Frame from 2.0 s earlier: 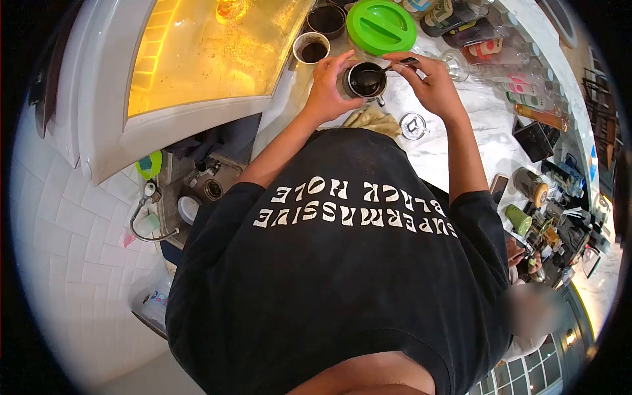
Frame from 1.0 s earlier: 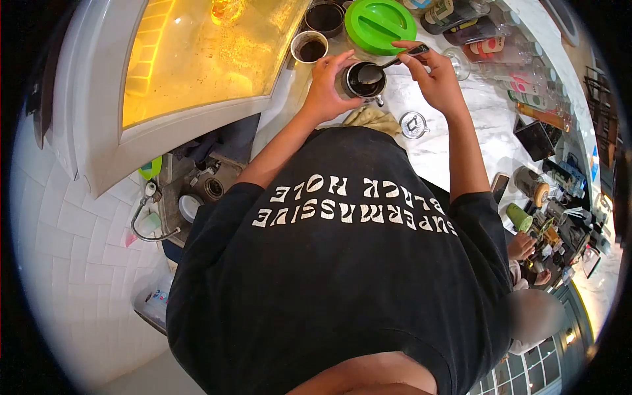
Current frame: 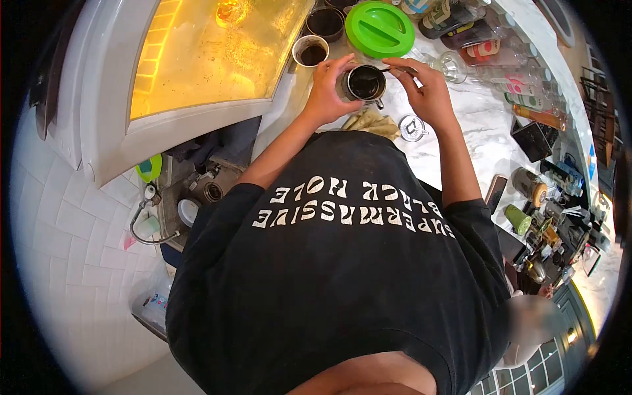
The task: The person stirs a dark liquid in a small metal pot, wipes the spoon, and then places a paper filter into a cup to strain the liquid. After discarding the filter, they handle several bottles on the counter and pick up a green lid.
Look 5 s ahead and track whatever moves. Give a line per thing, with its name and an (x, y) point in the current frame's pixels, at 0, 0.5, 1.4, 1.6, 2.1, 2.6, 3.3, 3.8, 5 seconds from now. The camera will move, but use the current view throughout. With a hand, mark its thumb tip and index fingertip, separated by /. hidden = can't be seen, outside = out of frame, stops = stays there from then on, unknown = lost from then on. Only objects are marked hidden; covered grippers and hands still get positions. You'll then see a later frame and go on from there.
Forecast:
metal spoon: (388, 69) (392, 79) (392, 78) (393, 74) (394, 75) (391, 78) (389, 72) (389, 77) (390, 82)

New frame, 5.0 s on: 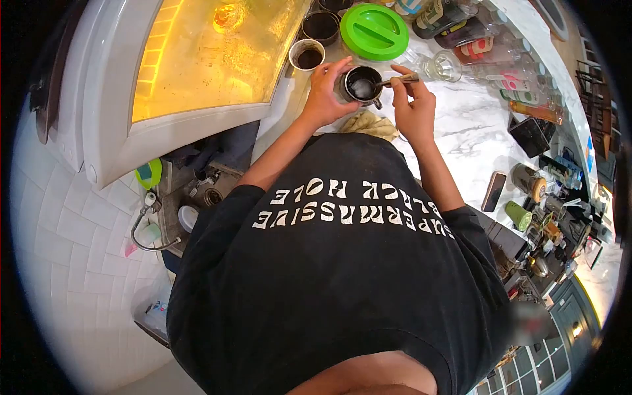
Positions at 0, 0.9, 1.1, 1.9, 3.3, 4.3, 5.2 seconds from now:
metal spoon: (386, 83) (384, 81) (382, 83) (379, 84) (374, 81) (382, 81) (369, 81)
right hand: (393, 80)/(391, 69) (389, 87)/(385, 73) (383, 90)/(378, 76) (386, 93)/(381, 80) (378, 92)/(369, 76) (387, 91)/(381, 74) (383, 97)/(370, 75)

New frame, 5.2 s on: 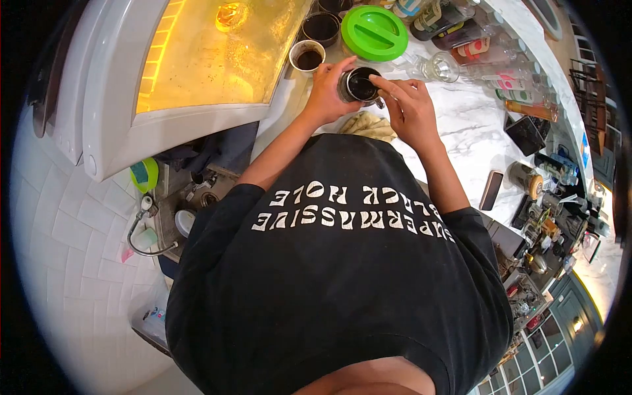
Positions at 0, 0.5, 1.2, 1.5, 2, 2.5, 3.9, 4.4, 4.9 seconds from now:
metal spoon: (371, 81) (372, 93) (376, 92) (372, 93) (373, 92) (370, 92) (391, 76) (404, 71) (395, 81)
left hand: (360, 105)/(355, 59) (364, 107)/(358, 70) (366, 107)/(356, 71) (364, 106)/(355, 71) (366, 105)/(356, 70) (366, 107)/(357, 72) (364, 101)/(352, 63) (366, 97)/(357, 53) (369, 101)/(355, 66)
right hand: (385, 97)/(372, 74) (385, 108)/(373, 91) (386, 116)/(374, 101) (385, 116)/(368, 103) (384, 109)/(373, 95) (382, 107)/(373, 95) (394, 77)/(391, 64) (414, 68)/(412, 55) (402, 78)/(398, 65)

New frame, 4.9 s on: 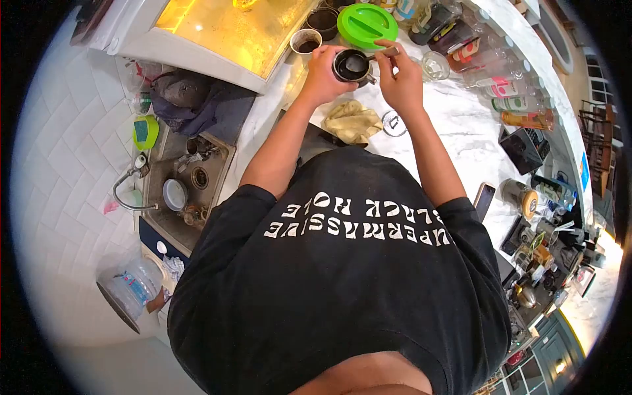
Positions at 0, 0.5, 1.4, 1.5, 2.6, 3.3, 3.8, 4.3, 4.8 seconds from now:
metal spoon: (373, 57) (371, 58) (380, 69) (379, 69) (384, 74) (389, 67) (390, 67) (388, 65) (313, 97)
left hand: (355, 86)/(345, 52) (355, 89)/(345, 56) (357, 86)/(348, 56) (357, 87)/(349, 57) (361, 84)/(350, 55) (357, 84)/(339, 54) (357, 86)/(340, 55) (339, 106)/(298, 67) (279, 168)/(245, 147)
right hand: (379, 55)/(377, 44) (367, 64)/(365, 53) (389, 68)/(390, 63) (387, 68)/(388, 62) (391, 73)/(391, 70) (406, 67)/(406, 65) (407, 67)/(407, 65) (407, 67)/(408, 63) (336, 89)/(337, 84)

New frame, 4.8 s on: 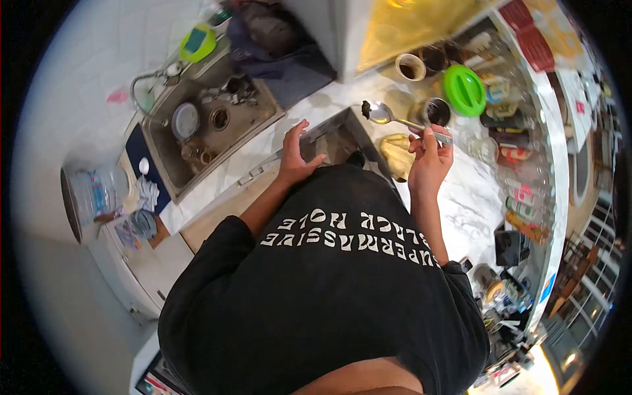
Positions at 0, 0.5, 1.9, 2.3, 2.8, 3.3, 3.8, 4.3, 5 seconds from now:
metal spoon: (405, 122) (266, 108) (243, 85) (332, 124) (449, 192) (445, 200) (437, 192) (436, 192) (436, 199)
left hand: (323, 157)/(304, 120) (230, 174)/(219, 160) (215, 149)/(207, 137) (270, 147)/(265, 130) (377, 172)/(381, 156) (407, 166)/(415, 150) (415, 172)/(425, 161) (424, 178)/(436, 166) (446, 191)/(456, 179)
right hand: (429, 130)/(430, 126) (283, 103)/(285, 101) (259, 85)/(263, 82) (354, 136)/(357, 131) (455, 206)/(455, 202) (444, 210)/(444, 209) (429, 204)/(430, 203) (426, 204)/(431, 202) (457, 210)/(458, 208)

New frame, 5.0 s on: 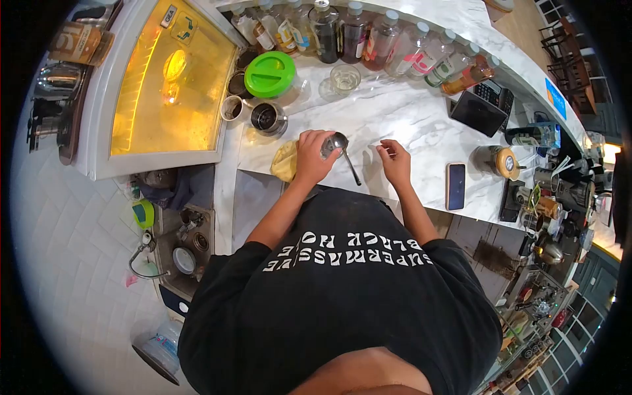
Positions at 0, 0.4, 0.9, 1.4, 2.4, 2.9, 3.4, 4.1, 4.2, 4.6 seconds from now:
clear bottle with pale pink label: (406, 51) (406, 51) (401, 52) (389, 70) (375, 66) stops
clear bottle with bright pink logo: (431, 55) (431, 55) (425, 59) (433, 93) (451, 92) stops
plastic bag of paper filters: hidden hidden hidden hidden (420, 50) (401, 55) (403, 58) (415, 144) (413, 142) (415, 138)
left hand: (338, 151)/(333, 134) (379, 115)/(374, 98) (418, 36)/(426, 21) (412, 67)/(422, 53) (393, 54)/(397, 34) (366, 103)/(360, 82) (334, 128)/(325, 114) (400, 143)/(415, 124) (400, 142)/(413, 123) (401, 143)/(408, 122)
right hand: (378, 147)/(380, 143) (445, 73)/(451, 67) (440, 41)/(448, 30) (452, 88)/(461, 76) (466, 82)/(482, 72) (400, 60)/(412, 52) (409, 67)/(410, 66) (430, 162)/(427, 153) (422, 154)/(419, 147) (413, 143)/(421, 141)

